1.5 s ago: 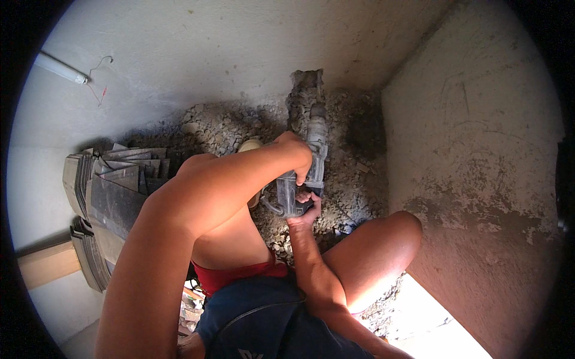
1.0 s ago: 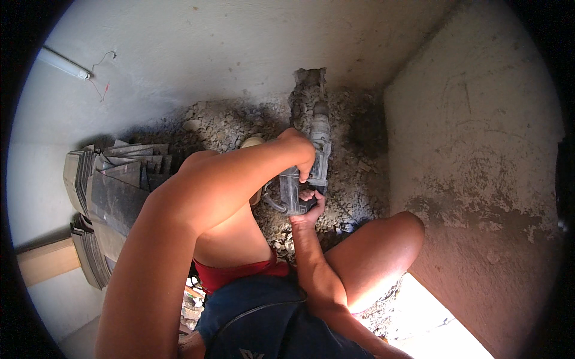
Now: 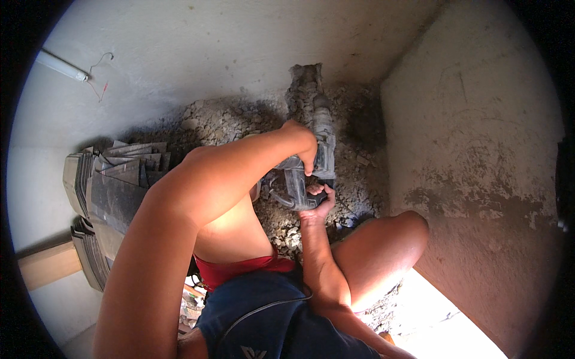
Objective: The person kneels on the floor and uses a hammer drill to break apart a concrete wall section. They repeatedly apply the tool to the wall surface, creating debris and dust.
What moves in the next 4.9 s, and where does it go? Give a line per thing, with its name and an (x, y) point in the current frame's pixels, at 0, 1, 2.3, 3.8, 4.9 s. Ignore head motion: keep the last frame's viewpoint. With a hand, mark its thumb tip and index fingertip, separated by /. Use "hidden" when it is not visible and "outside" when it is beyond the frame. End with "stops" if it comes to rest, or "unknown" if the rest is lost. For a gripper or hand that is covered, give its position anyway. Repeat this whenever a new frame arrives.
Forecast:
gray hammer drill: (323, 154) (324, 154) (318, 143) (305, 166) (292, 165)
left hand: (306, 178)/(299, 154) (308, 177)/(301, 153) (303, 160)/(297, 138) (288, 181)/(279, 154) (278, 178)/(270, 151)
right hand: (326, 184)/(324, 188) (330, 184)/(326, 188) (329, 169)/(326, 170) (305, 188)/(303, 189) (283, 186)/(280, 189)

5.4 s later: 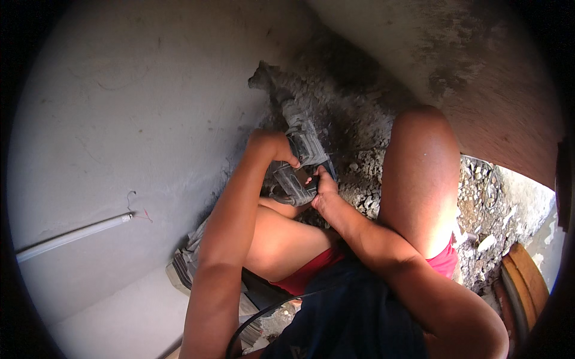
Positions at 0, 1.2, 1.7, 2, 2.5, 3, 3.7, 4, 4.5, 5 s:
gray hammer drill: (304, 147) (302, 144) (303, 143) (303, 143) (301, 140) (305, 140) (310, 138) (309, 141) (314, 153) (316, 153)
left hand: (296, 169)/(275, 150) (289, 163)/(270, 144) (287, 161)/(272, 143) (286, 161)/(271, 142) (290, 158)/(271, 140) (301, 159)/(283, 137) (304, 162)/(285, 142) (295, 159)/(278, 138) (309, 171)/(293, 152) (313, 175)/(293, 158)
right hand: (316, 168)/(315, 174) (310, 168)/(310, 173) (309, 167)/(307, 172) (310, 167)/(308, 172) (312, 163)/(312, 166) (312, 157)/(313, 159) (319, 157)/(319, 159) (318, 158)/(316, 162) (322, 168)/(322, 174) (330, 171)/(329, 178)

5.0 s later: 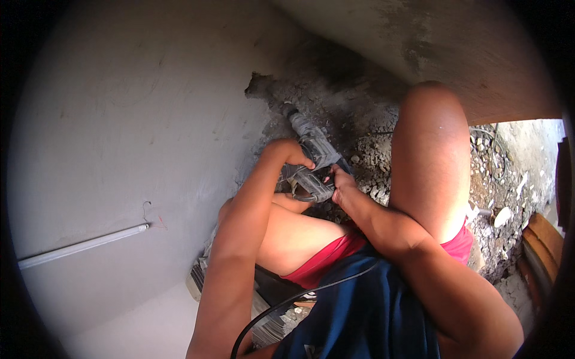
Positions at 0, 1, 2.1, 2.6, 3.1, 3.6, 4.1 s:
gray hammer drill: (314, 149) (309, 142) (306, 129) (312, 119) (315, 116) (309, 124) (309, 140)
left hand: (313, 169)/(293, 156) (307, 159)/(289, 144) (304, 141)/(289, 132) (316, 133)/(299, 125) (321, 129)/(302, 120) (308, 139)/(292, 127) (307, 157)/(287, 142)
right hand: (331, 165)/(331, 171) (321, 161)/(322, 164) (324, 142)/(324, 146) (335, 132)/(334, 132) (338, 125)/(339, 126) (329, 135)/(329, 141) (327, 156)/(324, 162)

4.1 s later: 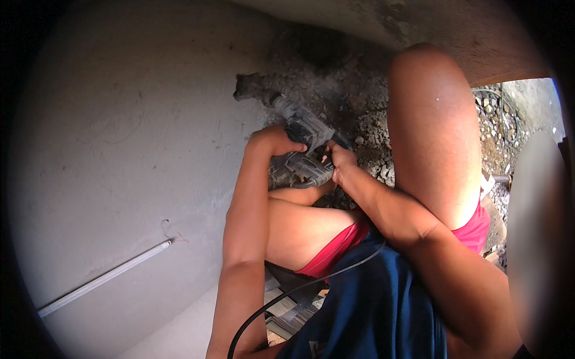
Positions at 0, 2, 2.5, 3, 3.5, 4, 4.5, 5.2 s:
gray hammer drill: (305, 132) (315, 135) (297, 127) (277, 119) (264, 118) (286, 116) (287, 121) (291, 121)
left hand: (305, 150)/(284, 138) (321, 161)/(309, 146) (300, 148)/(287, 143) (279, 139)/(273, 134) (269, 135)/(268, 131) (294, 136)/(287, 132) (298, 147)/(289, 137) (295, 149)/(283, 135)
right hand: (328, 144)/(326, 150) (340, 145)/(339, 152) (329, 120)/(327, 126) (301, 102)/(296, 114) (278, 100)/(276, 116) (314, 103)/(312, 108) (327, 111)/(323, 116) (326, 122)/(326, 127)

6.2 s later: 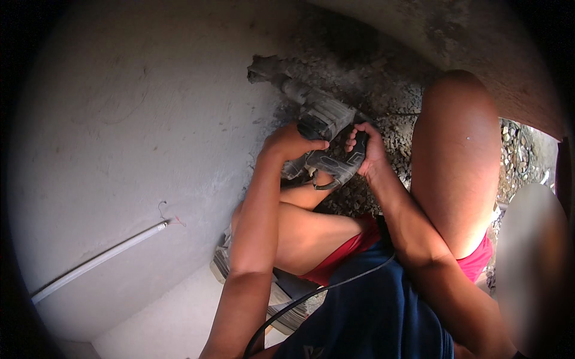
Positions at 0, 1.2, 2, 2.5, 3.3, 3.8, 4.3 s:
gray hammer drill: (322, 118) (310, 111) (321, 120) (309, 118) (329, 109) (314, 90) (316, 93)
left hand: (326, 149)/(307, 130) (317, 138)/(298, 122) (330, 148)/(308, 133) (316, 140)/(299, 129) (336, 133)/(315, 124) (320, 110)/(301, 110) (324, 115)/(307, 109)
right hand: (358, 125)/(356, 130) (347, 119)/(345, 123) (356, 126)/(354, 131) (342, 123)/(340, 128) (366, 110)/(364, 115) (350, 84)/(348, 89) (350, 89)/(348, 94)

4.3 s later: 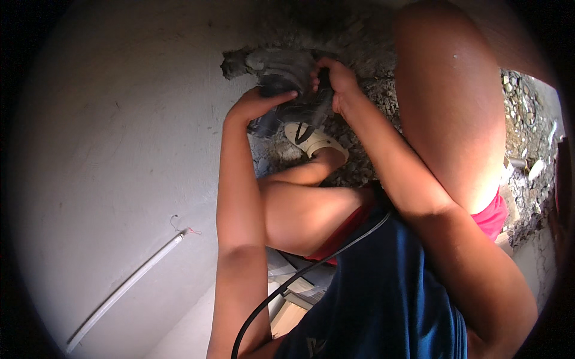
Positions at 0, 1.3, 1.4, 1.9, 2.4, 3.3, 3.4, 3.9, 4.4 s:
gray hammer drill: (282, 76) (295, 86) (292, 85) (292, 83) (288, 78) (283, 85) (288, 87) (307, 94) (307, 96)
left hand: (295, 98)/(280, 94) (306, 107)/(291, 100) (303, 107)/(289, 100) (300, 105)/(286, 99) (297, 99)/(284, 96) (292, 106)/(276, 101) (295, 106)/(277, 101) (318, 124)/(299, 108) (315, 127)/(292, 113)
right hand: (317, 63)/(316, 68) (330, 72)/(328, 78) (327, 73)/(324, 78) (326, 75)/(323, 81) (320, 67)/(318, 72) (314, 75)/(312, 81) (319, 75)/(316, 80) (348, 88)/(344, 92) (350, 91)/(346, 96)

